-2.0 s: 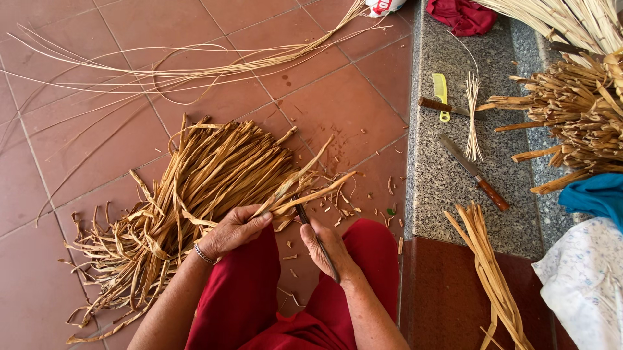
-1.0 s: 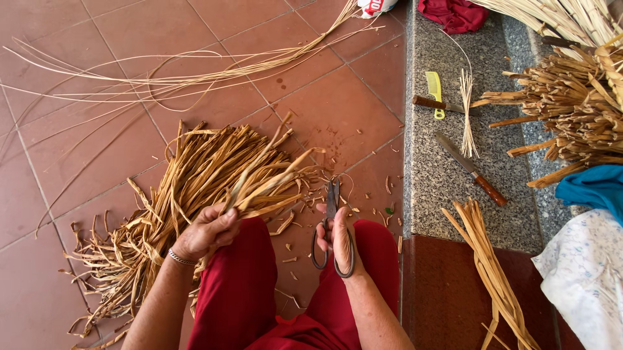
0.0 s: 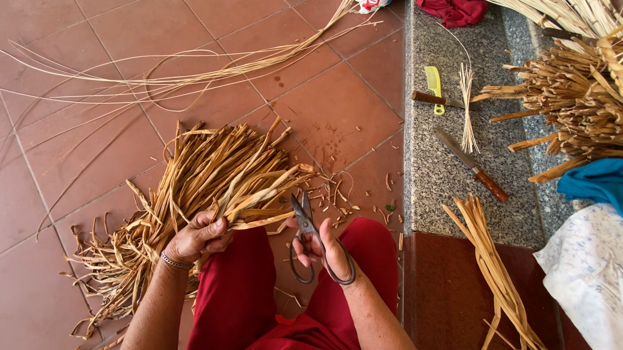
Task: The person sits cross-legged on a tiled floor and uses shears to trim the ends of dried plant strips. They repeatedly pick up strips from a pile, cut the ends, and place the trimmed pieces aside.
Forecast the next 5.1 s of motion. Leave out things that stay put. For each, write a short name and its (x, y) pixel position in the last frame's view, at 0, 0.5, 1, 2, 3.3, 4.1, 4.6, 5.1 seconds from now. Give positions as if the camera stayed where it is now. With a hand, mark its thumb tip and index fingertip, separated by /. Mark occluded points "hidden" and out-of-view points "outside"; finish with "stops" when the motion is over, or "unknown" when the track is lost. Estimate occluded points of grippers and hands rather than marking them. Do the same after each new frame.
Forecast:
black metal shears: (313, 236) (323, 234) (332, 225) (314, 231) (344, 226) (307, 242) (302, 234) (320, 228)
bunch of dried plant strips: (237, 209) (252, 214) (253, 216) (237, 216) (242, 218) (198, 190) (229, 209) (217, 207)
left hand: (220, 221)/(217, 237) (235, 227)/(234, 239) (234, 228)/(235, 239) (219, 230)/(237, 235) (222, 231)/(225, 245) (188, 200)/(218, 194) (215, 222)/(239, 228) (204, 224)/(201, 239)
right hand: (332, 220)/(290, 224) (317, 239)/(313, 206) (341, 220)/(319, 201) (331, 213)/(292, 221) (361, 214)/(329, 209) (323, 220)/(283, 230) (325, 212)/(278, 224) (336, 221)/(306, 207)

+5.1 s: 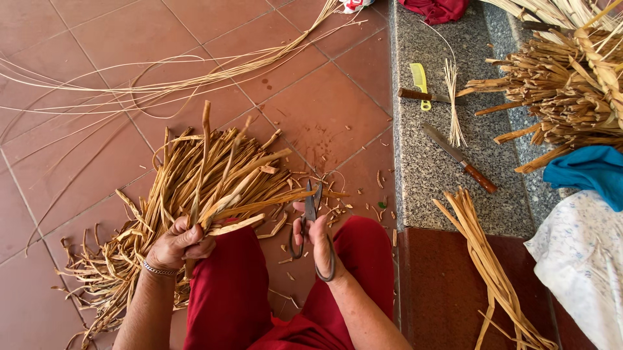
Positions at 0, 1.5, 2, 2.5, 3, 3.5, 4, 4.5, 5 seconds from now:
black metal shears: (311, 226) (289, 250) (290, 246) (296, 243) (313, 229) (428, 243) (432, 285) stops
bunch of dried plant strips: (207, 209) (172, 201) (170, 209) (170, 215) (159, 197) (196, 154) (308, 131) (447, 208) (524, 287)
left hand: (194, 227)/(192, 243) (161, 218)/(194, 213) (163, 226)/(192, 216) (163, 233)/(186, 218) (152, 214)/(177, 198) (214, 171)/(212, 181) (321, 163)/(321, 159) (447, 234)/(454, 211) (369, 219)/(374, 185)
right hand: (326, 217)/(296, 206) (302, 227)/(271, 241) (303, 225)/(270, 237) (311, 219)/(279, 236) (326, 212)/(299, 211) (410, 238)/(424, 231) (428, 288)/(449, 270) (384, 226)/(406, 201) (548, 283)/(544, 281)

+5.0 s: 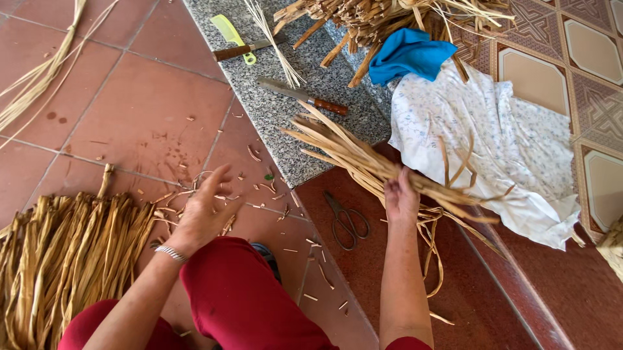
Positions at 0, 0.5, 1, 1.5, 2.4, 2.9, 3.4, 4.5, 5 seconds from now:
black metal shears: (344, 221) (344, 221) (344, 221) (344, 221) (335, 208) (331, 218) (241, 186) (158, 233) (167, 221)
bunch of dried plant strips: (394, 175) (397, 195) (346, 163) stops
bunch of dried plant strips: hidden hidden hidden hidden (26, 266) (55, 247) (34, 263) (114, 243) (129, 243)
left hand: (240, 204)/(226, 168) (153, 216)/(132, 196) (61, 268)/(59, 267) (75, 261)/(56, 263) (47, 266)/(56, 260) (70, 248)/(80, 241) (45, 265)/(57, 258) (134, 253)/(143, 243) (132, 268)/(116, 237)
right hand: (404, 163)/(402, 162) (413, 183)/(407, 193) (362, 185)/(370, 197) (320, 194)/(333, 183) (321, 217)/(336, 199) (316, 212)/(332, 208) (240, 180)/(212, 188) (123, 247)/(130, 241) (131, 240)/(135, 235)

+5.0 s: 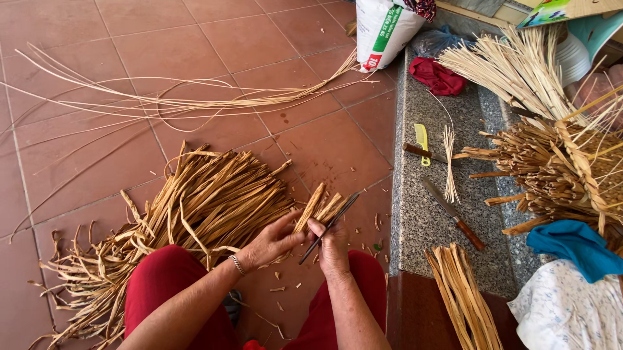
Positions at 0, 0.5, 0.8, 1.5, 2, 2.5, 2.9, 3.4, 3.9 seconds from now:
black metal shears: (329, 227) (313, 231) (311, 233) (325, 227) (313, 237) (312, 239) (310, 240) (310, 241) (320, 236)
bunch of dried plant strips: (307, 222) (297, 220) (297, 221) (281, 212) stops
left hand: (298, 238)/(298, 211) (298, 218)/(302, 216) (303, 226)/(307, 222) (290, 211)/(289, 213) (290, 212)/(295, 215) (295, 218)/(294, 222) (289, 213)/(292, 218) (291, 215)/(286, 225) (290, 219)/(286, 224)
right hand: (312, 221)/(314, 220) (297, 227)/(303, 218) (299, 232)/(303, 224) (311, 219)/(316, 209) (310, 224)/(299, 215) (311, 228)/(298, 223) (311, 228)/(294, 228) (308, 231)/(302, 245) (327, 222)/(307, 226)

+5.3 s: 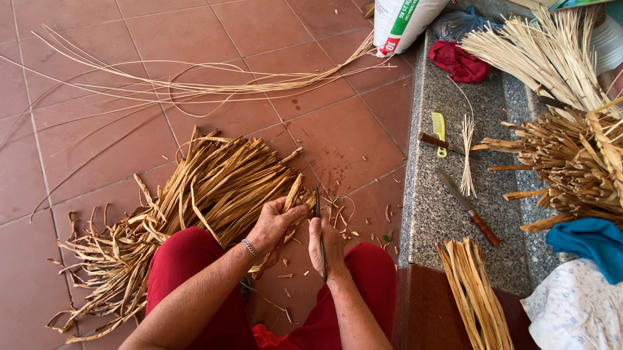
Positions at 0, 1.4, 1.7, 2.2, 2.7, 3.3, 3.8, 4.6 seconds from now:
black metal shears: (319, 229) (322, 231) (322, 231) (333, 228) (327, 225) (357, 231) (369, 235) (358, 221)
bunch of dried plant strips: (291, 206) (299, 209) (300, 209) (299, 212) (316, 214) (318, 240) (332, 239) (325, 232)
left hand: (304, 207)/(304, 210) (303, 204)/(305, 207) (304, 204)/(307, 208) (299, 204)/(303, 208) (308, 242)/(304, 193) (274, 191)/(274, 189) (277, 212)/(276, 201) (307, 204)/(313, 196)
right hand: (316, 219)/(311, 217) (318, 219)/(314, 216) (321, 221)/(313, 218) (340, 213)/(322, 222) (308, 217)/(313, 215) (342, 221)/(343, 225) (353, 224)/(352, 227) (343, 209)/(343, 218)

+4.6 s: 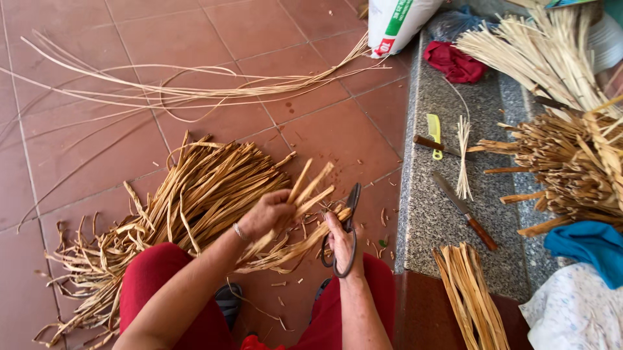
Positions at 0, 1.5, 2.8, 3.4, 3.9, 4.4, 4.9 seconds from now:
black metal shears: (346, 227) (330, 226) (323, 235) (323, 237) stops
bunch of dried plant strips: (311, 238) (293, 206) (283, 208) (281, 207) (284, 209) (282, 211) (276, 209)
left hand: (294, 209)/(301, 201) (297, 212)/(291, 207) (296, 211)/(292, 216) (295, 208)/(292, 216) (298, 211)/(294, 221) (296, 214)/(292, 223) (294, 211)/(286, 220)
right hand: (330, 215)/(331, 223) (324, 215)/(317, 205) (321, 220)/(312, 214) (320, 223)/(314, 213) (321, 223)/(315, 227) (321, 223)/(314, 226) (320, 225)/(306, 226)

